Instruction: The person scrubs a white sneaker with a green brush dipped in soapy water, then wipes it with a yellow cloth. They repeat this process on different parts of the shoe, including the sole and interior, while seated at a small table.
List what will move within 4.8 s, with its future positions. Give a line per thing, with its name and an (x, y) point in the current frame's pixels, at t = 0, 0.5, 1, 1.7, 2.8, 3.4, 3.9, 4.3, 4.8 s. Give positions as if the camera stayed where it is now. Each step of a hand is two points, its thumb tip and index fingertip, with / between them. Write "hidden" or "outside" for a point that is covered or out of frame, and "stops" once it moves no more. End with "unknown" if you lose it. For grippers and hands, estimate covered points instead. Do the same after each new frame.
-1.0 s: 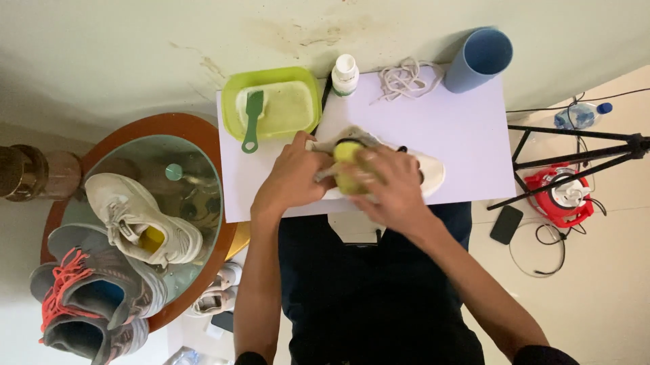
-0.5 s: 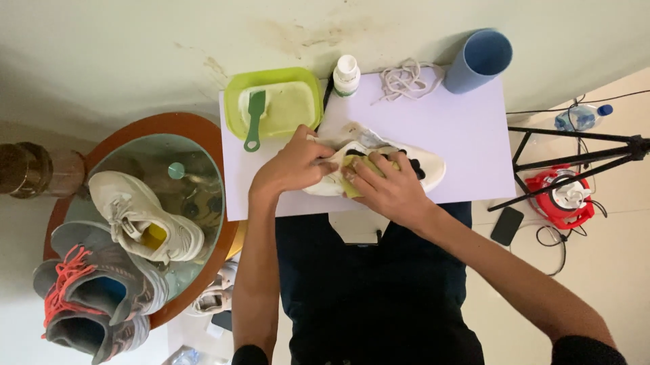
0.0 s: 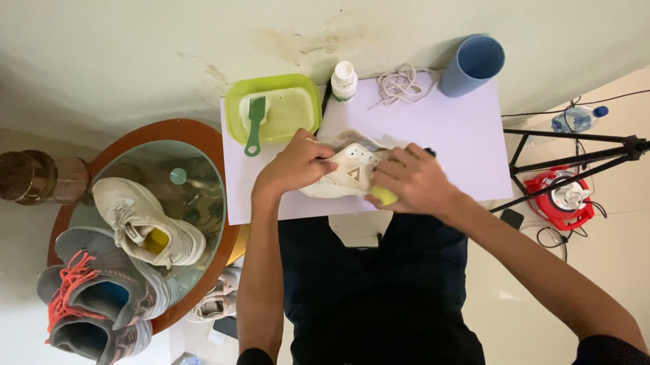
white unlaced sneaker: (364, 172) (362, 172) (367, 169) (362, 188) (366, 189) (366, 183) (366, 179) (365, 180) (363, 175)
yellow and black cloth: (390, 188) (392, 165) (432, 166) (429, 147) stops
green brush: (255, 124) (255, 124) (255, 124) (255, 124) (254, 115) (251, 118) (243, 114) (241, 119) (251, 125)
left hand: (330, 169)/(322, 176) (330, 167)/(321, 174) (329, 162)/(309, 166) (333, 175)/(333, 182) (258, 128)/(246, 124) (245, 134)/(232, 117) (228, 130)/(231, 120) (225, 130)/(224, 127) (242, 146)/(240, 141)
right hand: (366, 191)/(378, 183) (369, 170)/(380, 153) (428, 177)/(431, 160) (355, 170)/(346, 142) (334, 172)/(330, 155) (339, 153)/(330, 148) (343, 144)/(334, 144) (327, 166)/(331, 159) (322, 152)/(333, 155)

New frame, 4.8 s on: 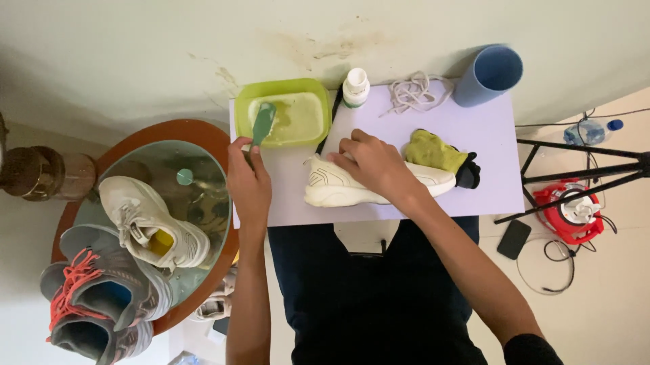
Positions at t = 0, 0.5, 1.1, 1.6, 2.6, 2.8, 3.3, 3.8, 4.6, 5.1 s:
green brush: (261, 128) (304, 188) (295, 175) (300, 181) (340, 196) (291, 175) (296, 185) (317, 187) (308, 179) (344, 185)
left hand: (251, 149)/(250, 144) (289, 179)/(289, 201) (284, 167)/(275, 183) (289, 173)/(284, 186) (331, 184)/(321, 191) (278, 165)/(276, 178) (291, 176)/(284, 184) (310, 181)/(300, 178) (301, 172)/(282, 165) (335, 177)/(320, 165)
right hand: (332, 158)/(343, 161) (336, 156)/(344, 167) (349, 156)/(343, 153) (352, 156)/(352, 156) (354, 168)/(353, 166) (357, 167)/(355, 165) (354, 166)/(353, 164) (353, 162)/(351, 160) (359, 157)/(352, 162) (357, 152)/(352, 158)

